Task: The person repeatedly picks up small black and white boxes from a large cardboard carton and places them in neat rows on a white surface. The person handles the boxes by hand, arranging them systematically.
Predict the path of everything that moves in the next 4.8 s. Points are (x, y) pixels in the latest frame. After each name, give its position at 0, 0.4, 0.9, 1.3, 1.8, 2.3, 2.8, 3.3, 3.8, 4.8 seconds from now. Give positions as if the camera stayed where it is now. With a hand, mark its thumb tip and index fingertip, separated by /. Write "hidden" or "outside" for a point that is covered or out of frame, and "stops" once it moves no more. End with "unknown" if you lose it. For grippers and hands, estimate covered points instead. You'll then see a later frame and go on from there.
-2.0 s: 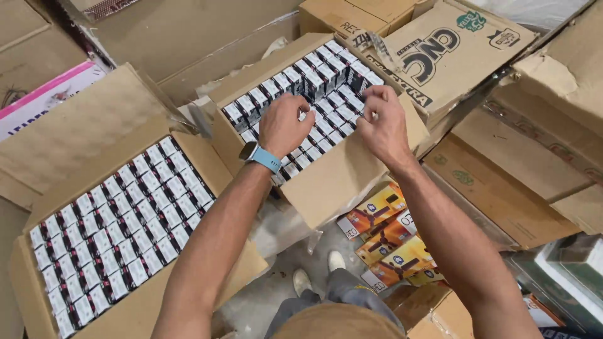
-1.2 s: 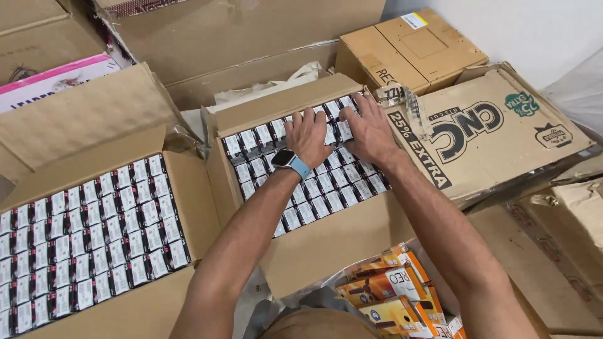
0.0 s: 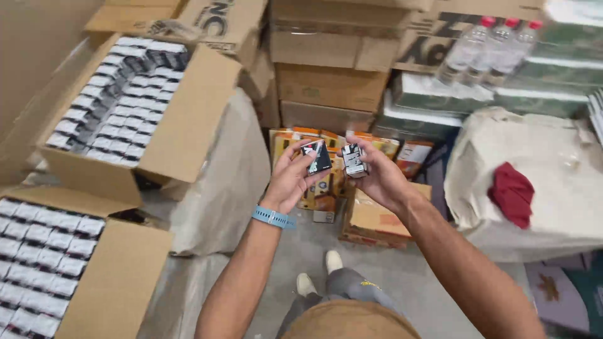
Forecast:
small black and white drink box: (316, 157) (527, 225) outside outside outside outside outside outside outside outside
small black and white drink box: (354, 160) (584, 250) outside outside outside outside outside outside stops
left hand: (313, 154)/(311, 142) (518, 232)/(505, 199) outside outside outside outside outside outside outside outside
right hand: (358, 158)/(347, 138) (550, 258)/(577, 220) outside outside outside outside outside outside outside outside

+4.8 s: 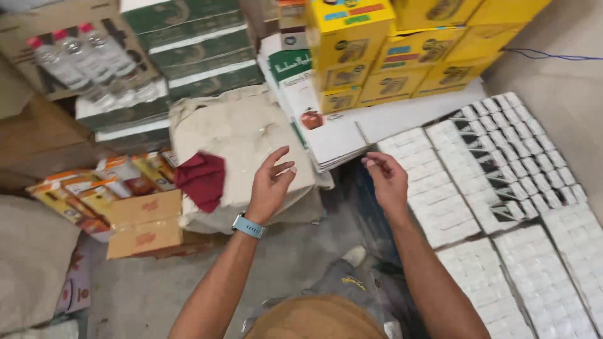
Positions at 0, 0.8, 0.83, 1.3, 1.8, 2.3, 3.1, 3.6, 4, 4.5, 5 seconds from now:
left hand: (294, 172)/(288, 149) outside outside outside outside outside outside outside outside outside outside/(105, 317)
right hand: (369, 162)/(368, 153) (3, 262)/outside outside outside outside outside outside outside outside outside outside

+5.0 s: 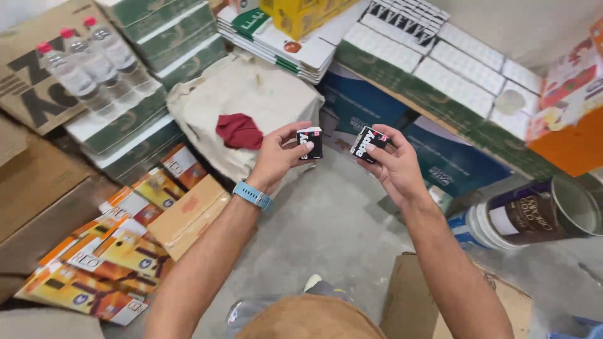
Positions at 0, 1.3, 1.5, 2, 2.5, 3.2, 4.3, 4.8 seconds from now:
small black and white drink box: (310, 143) (412, 25) (407, 29) (404, 36) (407, 31) (409, 25) stops
small black and white drink box: (369, 144) (433, 35) (429, 30) (417, 36) (416, 37) (418, 30) stops
left hand: (315, 148)/(311, 124) (408, 30)/(413, 21) (402, 34)/(408, 25) (397, 38)/(405, 32) (400, 37)/(404, 27) (360, 18)/(354, 11) outside outside
right hand: (368, 147)/(374, 127) (432, 40)/(438, 30) (430, 35)/(432, 25) (417, 40)/(420, 31) (415, 42)/(421, 33) (378, 20)/(376, 10) (121, 243)/(86, 239) outside

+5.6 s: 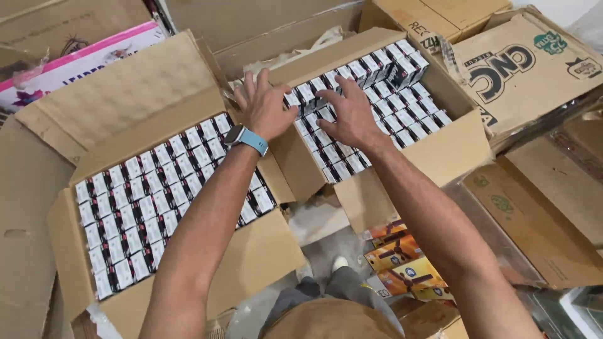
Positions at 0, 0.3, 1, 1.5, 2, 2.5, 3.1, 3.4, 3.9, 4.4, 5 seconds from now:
small black and white drink box: (291, 99) (292, 101) (313, 68) (393, 207) outside outside outside outside outside outside outside
small black and white drink box: (305, 95) (306, 97) (366, 70) (437, 228) outside outside hidden hidden hidden outside outside
left hand: (296, 108)/(288, 94) (294, 113)/(285, 98) (311, 57)/(313, 42) (395, 197)/(403, 181) outside outside outside outside outside outside outside
right hand: (318, 122)/(317, 93) (308, 115)/(303, 86) (363, 74)/(375, 52) (441, 230)/(440, 200) outside outside unknown

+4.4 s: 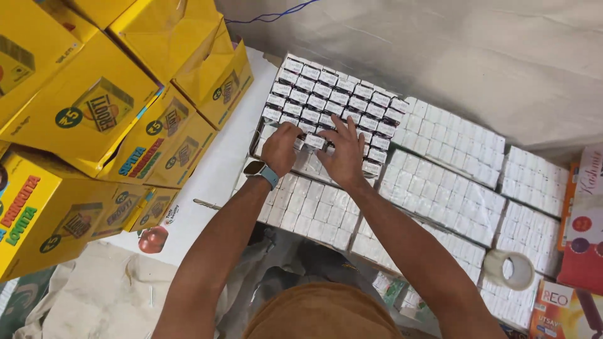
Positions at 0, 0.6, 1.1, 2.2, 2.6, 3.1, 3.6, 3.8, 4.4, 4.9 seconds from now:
left hand: (289, 144)/(302, 133) (289, 149)/(293, 133) (301, 156)/(287, 146) outside outside outside outside outside outside outside
right hand: (318, 151)/(318, 135) (319, 158)/(320, 140) (324, 159)/(323, 148) (170, 315)/(153, 312) outside outside outside outside outside outside

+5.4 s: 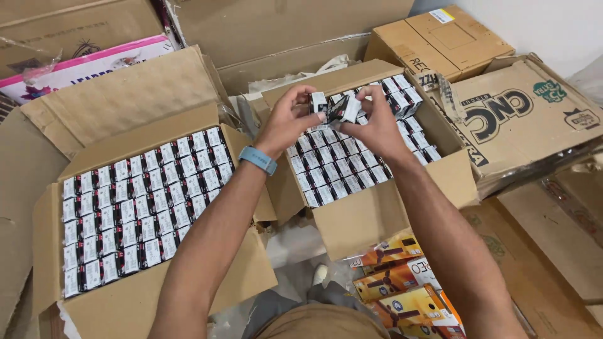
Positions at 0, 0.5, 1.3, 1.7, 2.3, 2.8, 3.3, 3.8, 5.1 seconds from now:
small black and white drink box: (318, 105) (332, 202) outside outside hidden hidden hidden hidden hidden
small black and white drink box: (347, 109) (393, 235) outside hidden hidden hidden hidden hidden hidden
left hand: (325, 118)/(314, 92) (343, 193)/(347, 191) outside outside unknown
right hand: (336, 129)/(358, 100) (400, 232)/(395, 205) outside unknown

